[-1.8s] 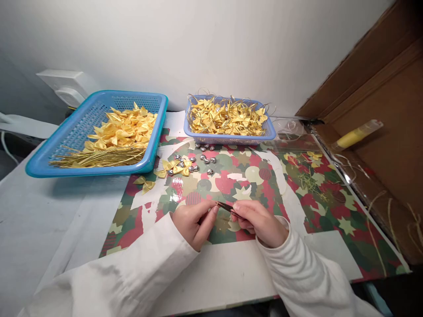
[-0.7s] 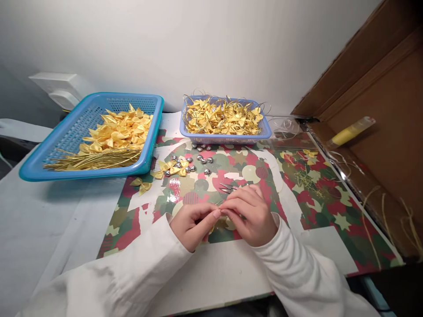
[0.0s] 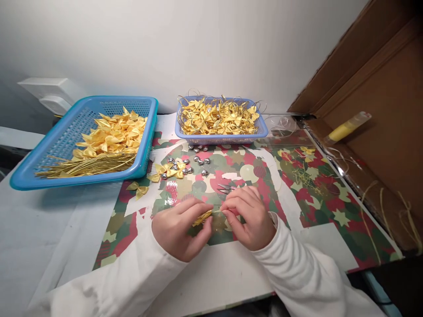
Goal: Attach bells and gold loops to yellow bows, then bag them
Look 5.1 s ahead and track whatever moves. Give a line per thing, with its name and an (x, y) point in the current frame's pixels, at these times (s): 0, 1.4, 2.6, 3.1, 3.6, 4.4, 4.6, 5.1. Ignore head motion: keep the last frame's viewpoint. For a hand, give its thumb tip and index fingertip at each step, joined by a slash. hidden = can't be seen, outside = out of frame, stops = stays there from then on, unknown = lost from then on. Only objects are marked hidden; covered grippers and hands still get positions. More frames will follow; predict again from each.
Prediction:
yellow bow with bell and gold loop: (203, 217) (211, 218) (205, 216) (210, 224) (209, 215) (206, 216) stops
left hand: (207, 217)/(215, 208) (214, 205)/(214, 198) (208, 214)/(216, 212) (214, 225)/(215, 229) (212, 208)/(217, 204) (212, 213)/(214, 218) (216, 215)/(216, 220) (215, 217)/(215, 221)
right hand: (228, 207)/(224, 213) (225, 206)/(219, 211) (219, 214)/(218, 219) (222, 207)/(220, 214) (220, 209)/(218, 216) (222, 209)/(218, 211) (218, 211)/(216, 211) (219, 210)/(221, 217)

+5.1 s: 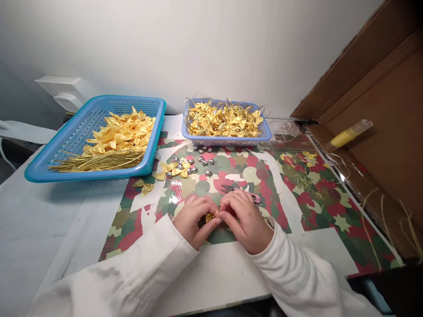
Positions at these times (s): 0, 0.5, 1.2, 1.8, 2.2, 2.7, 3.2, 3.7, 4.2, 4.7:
left hand: (218, 216)/(218, 221) (216, 214)/(216, 217) (214, 208)/(215, 215) (213, 210)/(215, 220) stops
right hand: (222, 209)/(224, 217) (225, 208)/(225, 218) (221, 210)/(221, 213) (224, 208)/(221, 213) (223, 207)/(219, 212) (224, 207)/(216, 211) (225, 210)/(214, 210) (225, 211)/(223, 212) (223, 211)/(221, 214) (224, 212)/(224, 215)

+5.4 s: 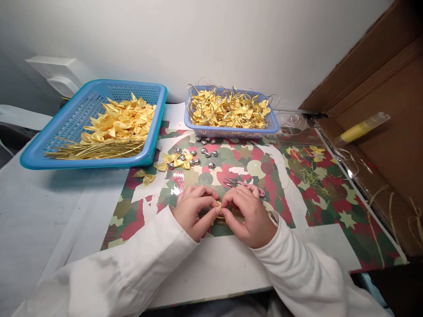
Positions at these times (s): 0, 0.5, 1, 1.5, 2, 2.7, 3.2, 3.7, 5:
yellow bow with bell and gold loop: (219, 211) (219, 214) (218, 208) (216, 211) (210, 211) (213, 210) (207, 212) (205, 212) (205, 215)
left hand: (219, 207)/(219, 217) (217, 204)/(218, 212) (213, 208)/(212, 214) (215, 207)/(218, 211) (209, 208)/(210, 211) (214, 202)/(212, 205) (204, 201)/(209, 199) (189, 227)/(188, 219) (208, 212)/(209, 209)
right hand: (226, 208)/(226, 212) (226, 205)/(225, 211) (228, 204)/(228, 211) (228, 204)/(227, 211) (231, 200)/(230, 207) (231, 205)/(231, 213) (225, 210)/(223, 209) (219, 214)/(218, 215) (216, 210)/(215, 216)

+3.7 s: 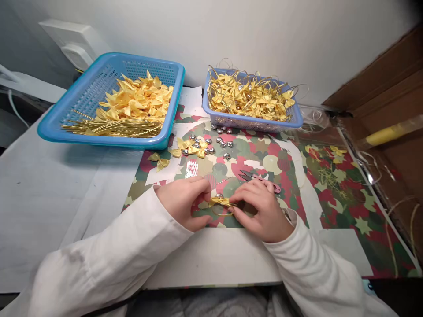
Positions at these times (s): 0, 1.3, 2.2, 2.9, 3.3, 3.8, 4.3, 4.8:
pink thread snips: (260, 180) (260, 180) (260, 180) (260, 180) (260, 180) (261, 180) (262, 181) (255, 198)
yellow bow with bell and gold loop: (219, 202) (220, 205) (221, 206) (219, 208) (220, 210) (228, 205) (234, 197) (232, 196)
left hand: (202, 215)/(202, 207) (223, 203)/(224, 199) (217, 201)/(219, 203) (219, 203)/(219, 206) (218, 203)/(218, 208) (225, 197)/(223, 202) (230, 193)/(230, 197) (231, 196)/(232, 189)
right hand: (233, 205)/(232, 206) (232, 201)/(230, 207) (233, 198)/(233, 206) (239, 195)/(238, 203) (245, 190)/(244, 199) (248, 183)/(251, 175) (260, 185)/(256, 182) (255, 199)/(256, 202)

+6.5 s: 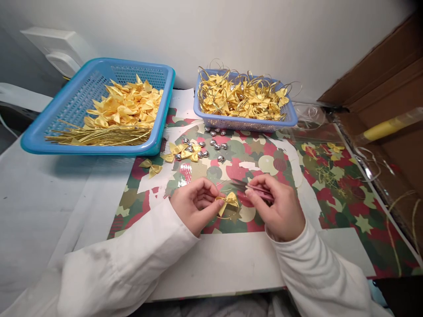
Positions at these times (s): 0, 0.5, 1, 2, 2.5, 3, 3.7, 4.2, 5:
pink thread snips: (251, 188) (258, 183) stops
yellow bow with bell and gold loop: (229, 202) (225, 190) (224, 198) (227, 207) (228, 204) (232, 200) (231, 198) (232, 202) (233, 203)
left hand: (228, 202)/(216, 199) (228, 196)/(211, 189) (231, 202)/(220, 184) (226, 203)/(219, 203) (232, 202)/(228, 199) (230, 198)/(223, 201) (226, 205)/(229, 205) (223, 209)/(231, 211) (223, 209)/(232, 213)
right hand: (247, 190)/(249, 190) (227, 215)/(239, 210) (240, 203)/(230, 207) (241, 207)/(236, 210) (240, 203)/(242, 209) (243, 205)/(248, 207) (235, 208)/(241, 205) (239, 206)/(240, 214) (241, 208)/(239, 216)

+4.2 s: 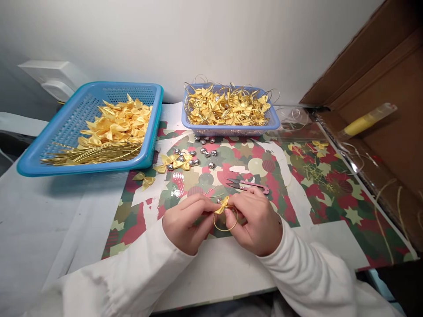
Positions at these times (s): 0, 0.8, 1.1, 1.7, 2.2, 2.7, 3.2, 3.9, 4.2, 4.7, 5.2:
left hand: (214, 213)/(221, 215) (214, 213)/(222, 216) (222, 215)/(219, 220) (227, 212)/(221, 211) (213, 209)/(212, 206) (211, 211)/(213, 222) (214, 216)/(215, 226) (211, 212)/(209, 226) (218, 216)/(214, 216) (214, 207)/(212, 224) (217, 213)/(216, 227)
right hand: (230, 209)/(231, 217) (231, 211)/(230, 219) (233, 214)/(240, 229) (230, 211)/(233, 224) (231, 211)/(235, 224) (233, 209)/(238, 224) (232, 210)/(240, 223) (232, 212)/(239, 225) (229, 213)/(235, 225) (234, 219)/(236, 224) (232, 214)/(233, 220)

